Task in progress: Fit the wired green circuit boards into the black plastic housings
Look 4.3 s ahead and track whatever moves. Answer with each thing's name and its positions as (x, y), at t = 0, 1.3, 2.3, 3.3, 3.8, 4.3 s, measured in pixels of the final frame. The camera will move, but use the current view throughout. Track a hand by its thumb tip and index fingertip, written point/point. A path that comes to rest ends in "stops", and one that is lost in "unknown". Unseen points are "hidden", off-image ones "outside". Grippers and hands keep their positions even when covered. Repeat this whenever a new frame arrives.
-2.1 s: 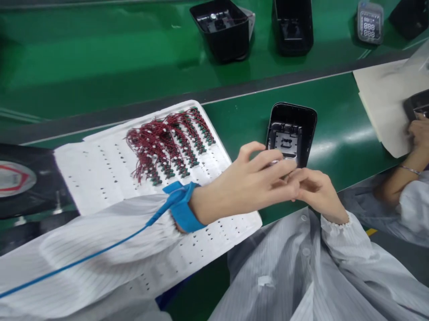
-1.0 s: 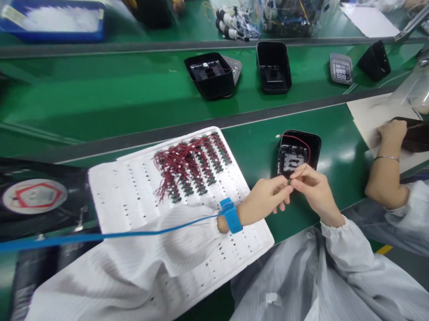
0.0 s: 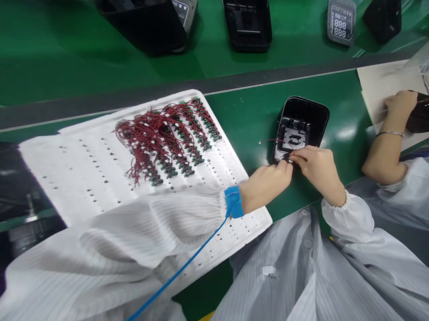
black plastic housing: (301, 130) (303, 132) (317, 124) (339, 84) (409, 120) (409, 120)
black plastic housing: (248, 22) (248, 22) hidden (299, 142) (294, 145) (293, 145)
right hand: (292, 154)/(289, 161) (298, 157)/(286, 161) (304, 142)/(297, 143) (325, 105)/(318, 98) (338, 136)/(330, 123) (319, 158)/(306, 151)

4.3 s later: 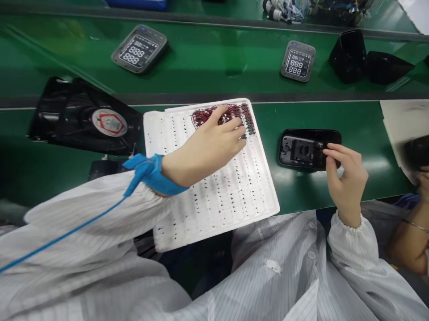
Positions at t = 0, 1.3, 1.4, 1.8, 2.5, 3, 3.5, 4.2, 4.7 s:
black plastic housing: (310, 150) (310, 149) (310, 149) (310, 149) (310, 149) (310, 149) (316, 147) stops
wired green circuit board: (243, 136) (311, 174) (317, 177) (312, 166) (297, 163) (295, 150) (294, 153) stops
left hand: (234, 142)/(237, 156) (325, 198)/(320, 208) (323, 205)/(321, 210) (310, 169)/(309, 170) (299, 163)/(288, 172) (283, 158)/(287, 140) (291, 165)/(284, 145) stops

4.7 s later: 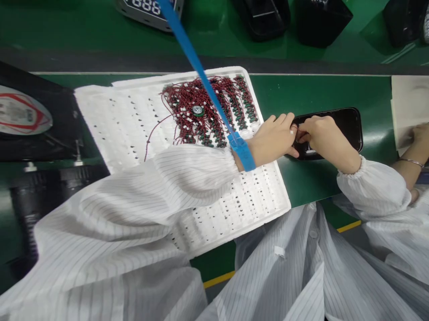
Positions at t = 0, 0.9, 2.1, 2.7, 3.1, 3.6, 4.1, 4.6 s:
black plastic housing: (326, 134) (325, 133) (380, 101) outside stops
black plastic housing: (261, 17) (261, 17) outside (365, 104) (351, 137) (351, 135) (351, 135) (333, 130)
wired green circuit board: (297, 140) (293, 137) (351, 97) (357, 98) (362, 98) (369, 99) (369, 99) hidden
wired green circuit board: hidden hidden hidden hidden hidden (242, 135) (329, 162) (311, 139)
left hand: (298, 154)/(290, 132) (294, 151)/(291, 131) (212, 41)/(193, 23) (303, 164)/(293, 175) (214, 115)/(217, 105) (248, 137)/(244, 135) (348, 158)/(325, 154) (305, 159)/(306, 141)
right hand: (300, 133)/(298, 142) (299, 137)/(293, 139) (389, 108)/(402, 98) (373, 115)/(365, 82) (339, 143)/(363, 121) (337, 149)/(371, 128) (329, 159)/(320, 159) (316, 139)/(312, 147)

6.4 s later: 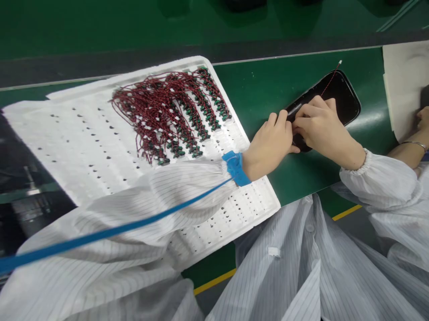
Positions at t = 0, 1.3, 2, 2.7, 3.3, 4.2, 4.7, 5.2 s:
black plastic housing: (322, 109) (341, 100) (380, 74) stops
black plastic housing: outside outside outside (323, 144) (315, 132) stops
wired green circuit board: hidden (313, 111) (350, 81) stops
wired green circuit board: hidden hidden hidden hidden hidden hidden (362, 140) (292, 144)
left hand: (300, 151)/(287, 131) (297, 99)/(294, 75) outside (272, 163)/(275, 163) (205, 122)/(218, 130) (323, 173)/(339, 172) (325, 175)/(326, 156) (290, 143)/(287, 150)
right hand: (297, 122)/(295, 134) (335, 127)/(325, 124) (353, 106)/(356, 87) (335, 134)/(337, 109) (349, 131)/(354, 106) (335, 170)/(313, 149) (350, 145)/(332, 132) (295, 143)/(289, 146)

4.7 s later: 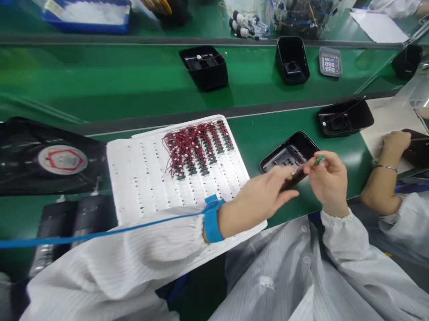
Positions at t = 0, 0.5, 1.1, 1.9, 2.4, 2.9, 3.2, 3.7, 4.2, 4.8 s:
black plastic housing: (290, 157) (290, 157) (295, 158) (295, 155) (295, 155) (296, 154) (296, 154) (295, 152) (295, 152) (293, 148)
wired green circuit board: (320, 160) (277, 167) (276, 171) (274, 174) (275, 174) (275, 175) (277, 173) (277, 173) (276, 173) (275, 170)
left hand: (296, 188)/(296, 173) (275, 167)/(272, 172) (272, 172)/(272, 170) stops
right hand: (310, 164)/(302, 156) (280, 167)/(275, 169) (278, 172)/(275, 174) (281, 175)/(274, 174) (280, 170)/(275, 176) (277, 171)/(279, 175) (283, 166)/(278, 171) (280, 166)/(280, 176) (292, 178)/(277, 172) (287, 174)/(277, 175)

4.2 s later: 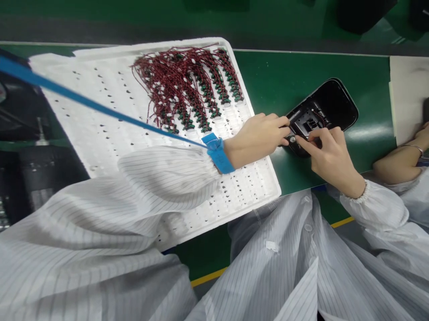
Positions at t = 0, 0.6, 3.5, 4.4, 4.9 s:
black plastic housing: (321, 115) (320, 109) (395, 77) stops
black plastic housing: hidden hidden (290, 94) (334, 119) (330, 117)
wired green circuit board: (293, 139) (292, 135) (363, 77) stops
left hand: (287, 140)/(282, 137) (287, 137)/(285, 136) (240, 136)/(273, 130) (218, 113)/(218, 118) (215, 101)/(218, 115)
right hand: (310, 147)/(293, 138) (304, 142)/(291, 142) (373, 119)/(366, 90) (357, 117)/(361, 102) (376, 122)/(389, 102)

